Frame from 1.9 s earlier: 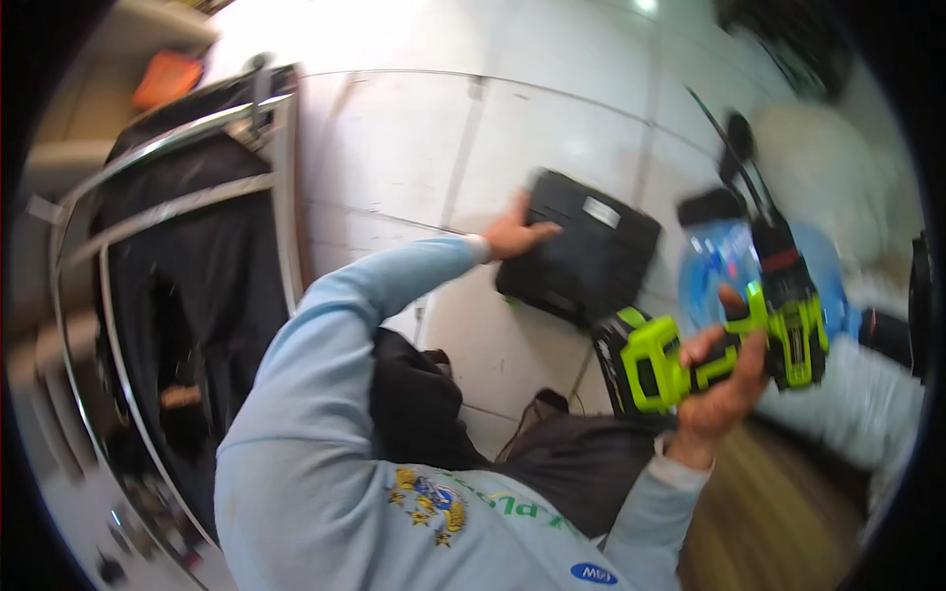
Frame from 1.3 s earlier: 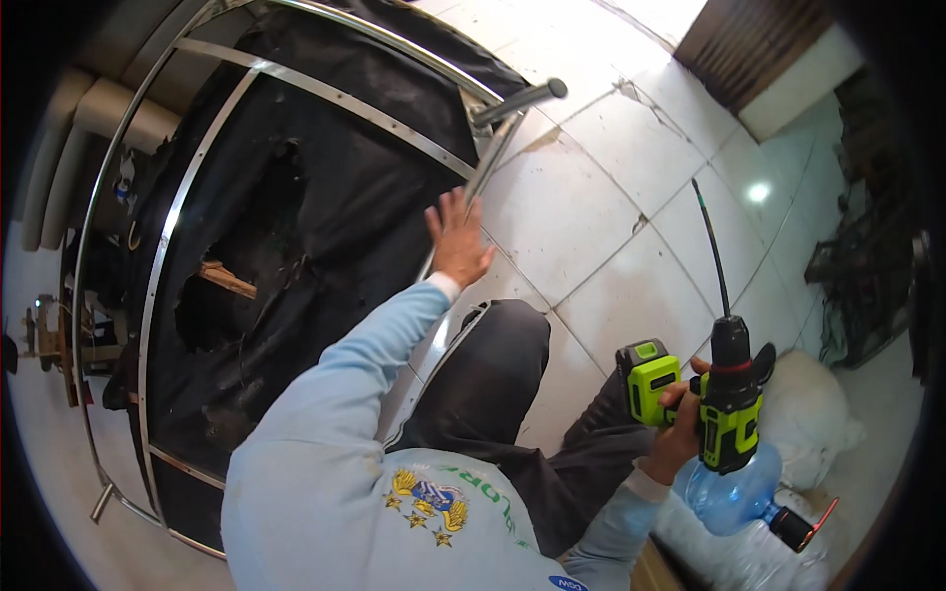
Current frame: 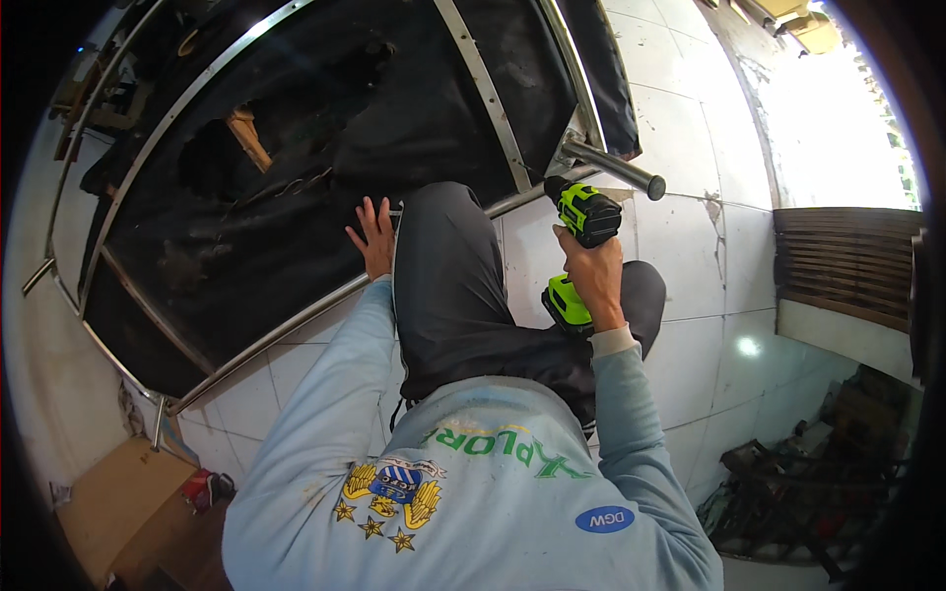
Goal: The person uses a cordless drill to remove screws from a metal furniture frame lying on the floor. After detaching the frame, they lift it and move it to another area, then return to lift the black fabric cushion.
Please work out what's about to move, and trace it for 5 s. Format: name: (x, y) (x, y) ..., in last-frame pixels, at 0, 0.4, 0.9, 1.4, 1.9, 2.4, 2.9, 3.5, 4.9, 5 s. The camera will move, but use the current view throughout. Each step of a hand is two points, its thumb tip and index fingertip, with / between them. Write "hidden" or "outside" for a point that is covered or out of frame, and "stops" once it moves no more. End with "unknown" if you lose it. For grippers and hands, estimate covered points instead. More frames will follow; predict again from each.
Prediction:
green and black cordless drill: (584, 236) (580, 228) (593, 237) (600, 220) (599, 228) (597, 228) (596, 221) (588, 219) (590, 229) (591, 231)
left hand: (397, 222)/(380, 199) (391, 228)/(384, 199) (359, 221)/(351, 208) (617, 199)/(618, 171) (622, 220)/(613, 203) (618, 219)/(610, 201) (604, 214)/(600, 196) (578, 196)/(589, 194) (584, 204)/(597, 199) (585, 204)/(596, 199)
right hand: (560, 230)/(566, 237) (557, 224)/(566, 230) (577, 219)/(579, 221) (578, 222)/(581, 226) (575, 235)/(585, 235) (573, 234)/(586, 231) (572, 237)/(581, 221) (561, 236)/(566, 220) (558, 244)/(570, 227) (560, 247)/(571, 228)

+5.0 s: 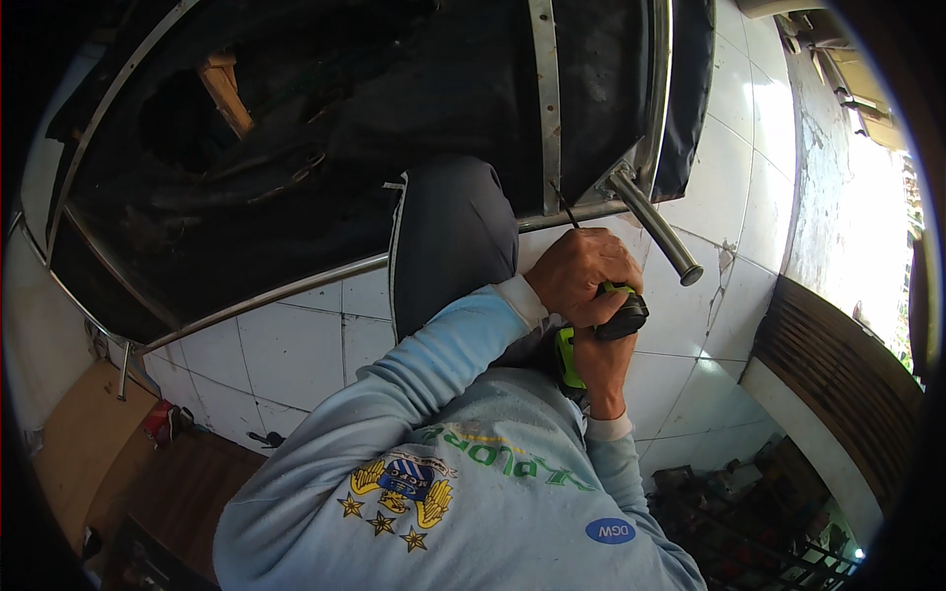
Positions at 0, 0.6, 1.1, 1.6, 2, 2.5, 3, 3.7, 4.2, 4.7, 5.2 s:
green and black cordless drill: (615, 315) (617, 320) (618, 320) (626, 325) (633, 320) (624, 298) (626, 298) (655, 253) (635, 233) (639, 229) (629, 213)
long dark screw: hidden hidden hidden hidden hidden (561, 193) (563, 191) hidden hidden hidden (329, 322)
left hand: (622, 299)/(634, 289) (625, 304)/(635, 294) (626, 306)/(637, 297) (636, 303)/(643, 296) (640, 275)/(649, 270) (557, 165)/(572, 174) (562, 167)/(574, 175) (484, 265)/(500, 243) (385, 338)/(383, 341) (388, 318)/(378, 313) (401, 240)/(367, 216)
right hand: (575, 310)/(592, 291) (577, 312)/(594, 295) (579, 316)/(596, 298) (587, 314)/(604, 296) (595, 312)/(609, 295) (597, 301)/(606, 298) (597, 309)/(609, 293) (624, 248)/(632, 239) (601, 226)/(614, 214) (604, 228)/(617, 213) (595, 217)/(608, 189)

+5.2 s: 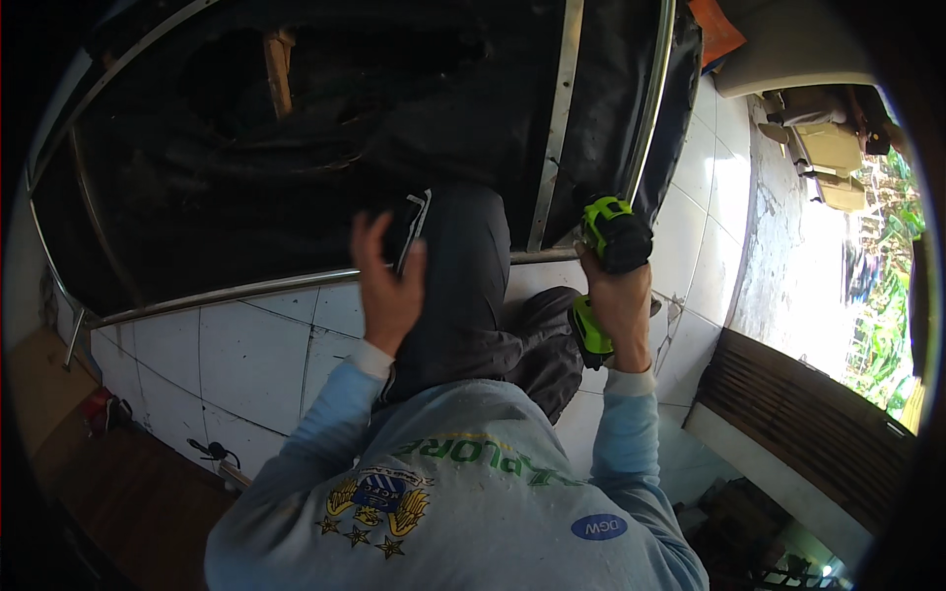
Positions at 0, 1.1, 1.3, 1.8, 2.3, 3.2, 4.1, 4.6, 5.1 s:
green and black cordless drill: (613, 244) (625, 287) (623, 295) (617, 296) stops
left hand: (414, 246)/(384, 220) (678, 271)/(666, 253) (675, 265)/(668, 250) (674, 265)/(666, 249) (668, 265)/(665, 253) (670, 266)/(667, 253) (668, 266)/(664, 259) stops
right hand: (587, 244)/(597, 225) (607, 271)/(628, 240) (607, 272)/(624, 245) unknown

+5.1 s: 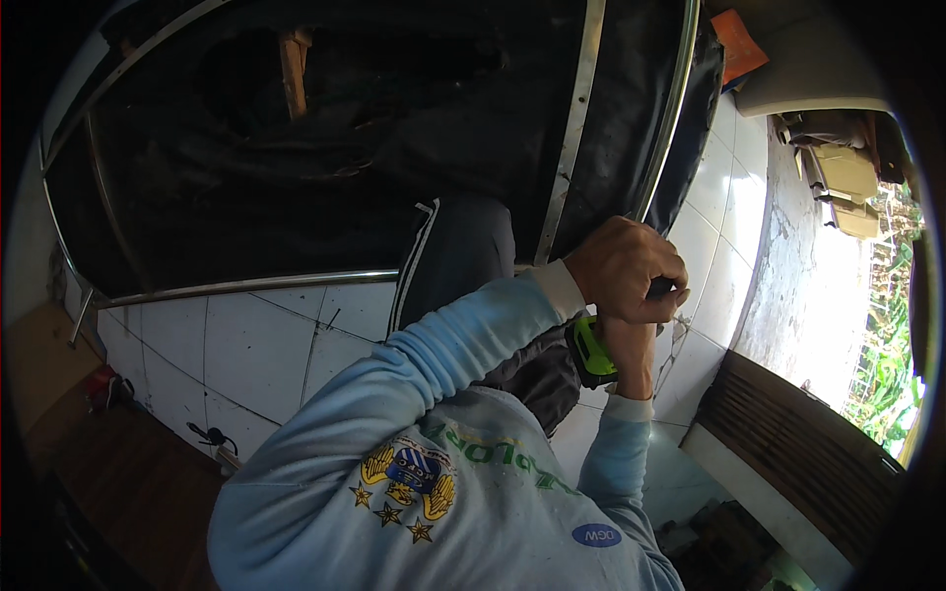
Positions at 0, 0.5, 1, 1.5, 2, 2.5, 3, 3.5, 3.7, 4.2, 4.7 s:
green and black cordless drill: (615, 322) (615, 324) (622, 338) (633, 298) (638, 297) (655, 335) (682, 336) (678, 333) (666, 289) (643, 221) (642, 220)
long dark screw: hidden hidden hidden (560, 180) (570, 176) (418, 264) (318, 331) hidden hidden hidden hidden
left hand: (674, 294)/(673, 290) (675, 305)/(675, 297) (684, 325)/(685, 312) (545, 161)/(558, 182) (568, 167)/(573, 177) (562, 170)/(571, 180) (321, 333)/(320, 337) (336, 320)/(336, 318) (337, 330)/(334, 331) (333, 360)/(320, 371) (341, 299)/(305, 301)
right hand: (606, 288)/(609, 291) (606, 292)/(604, 302) (608, 310)/(614, 302) (599, 298)/(606, 295) (602, 298)/(608, 299) (623, 327)/(629, 312) (667, 315)/(664, 301) (653, 321)/(654, 307) (643, 272)/(643, 277) (614, 208)/(620, 214) (612, 207)/(617, 216)

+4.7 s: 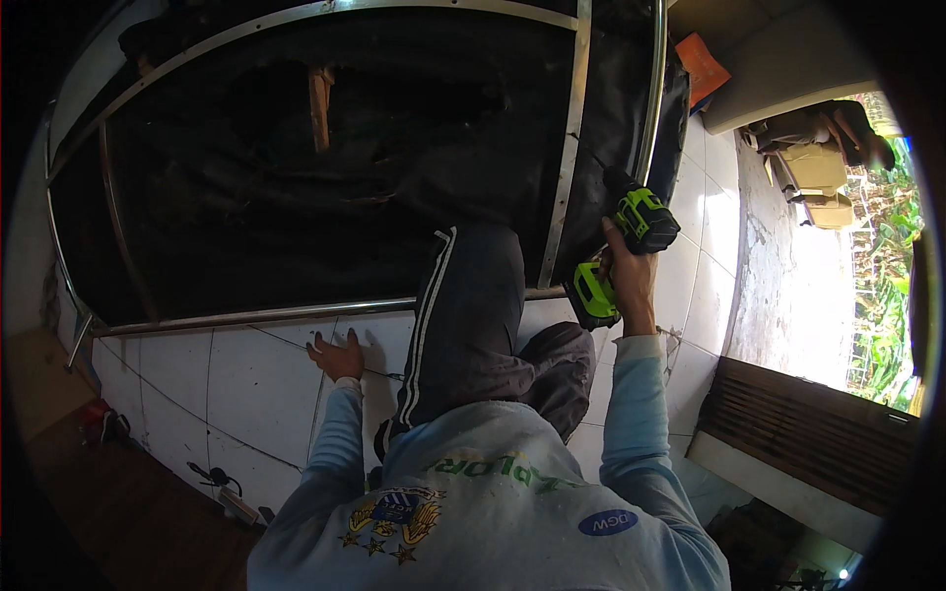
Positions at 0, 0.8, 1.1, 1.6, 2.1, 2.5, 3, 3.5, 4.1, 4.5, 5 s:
green and black cordless drill: (633, 233) (654, 192) (641, 252) (643, 248) (651, 254) (673, 223) (663, 212) (657, 203) (661, 210) (653, 211) (658, 203)
left hand: (352, 333)/(315, 336) (577, 211)/(568, 158) (718, 195)/(696, 184) (714, 173)/(698, 174) (727, 182)/(712, 182) (652, 128)/(643, 127) (573, 128)/(578, 141) stops
right hand: (606, 224)/(611, 233) (632, 204)/(637, 189) (641, 208)/(634, 222) (646, 204)/(640, 221) (657, 211)/(651, 233) (648, 214)/(650, 228) (637, 209)/(638, 220) (636, 205)/(643, 226) (632, 207)/(636, 222) (629, 205)/(630, 230) (633, 204)/(638, 217)

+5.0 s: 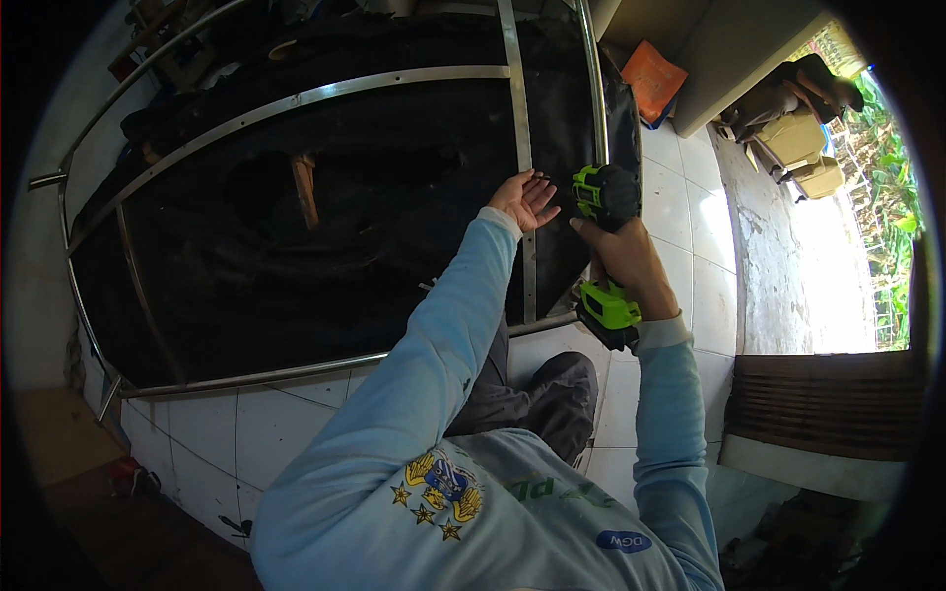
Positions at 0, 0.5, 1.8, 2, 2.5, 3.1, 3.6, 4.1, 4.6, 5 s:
green and black cordless drill: (606, 219) (632, 257) (664, 328) (660, 333) (645, 331) (634, 317) (589, 340) stops
long dark screw: hidden hidden hidden (359, 457) (359, 457) (360, 464) (372, 371) (404, 339) (446, 296) (528, 347)
long dark screw: (538, 174) (538, 174) (359, 451) (350, 467) hidden hidden hidden hidden hidden hidden
left hand: (534, 170)/(540, 175) (534, 174)/(545, 173) (365, 452)/(362, 453) (361, 467)/(360, 469) (370, 454)/(369, 460) (375, 466)/(370, 471) (368, 371)/(380, 358) (492, 340)/(510, 325) (440, 282)/(452, 286) (502, 335)/(513, 338)
right hand: (582, 225)/(591, 237) (597, 255)/(604, 266) (640, 315)/(641, 307) (635, 322)/(636, 314) (618, 324)/(621, 313) (606, 312)/(610, 301) (549, 359)/(564, 334) (527, 358)/(552, 315) (536, 356)/(563, 318) (536, 357)/(554, 327)

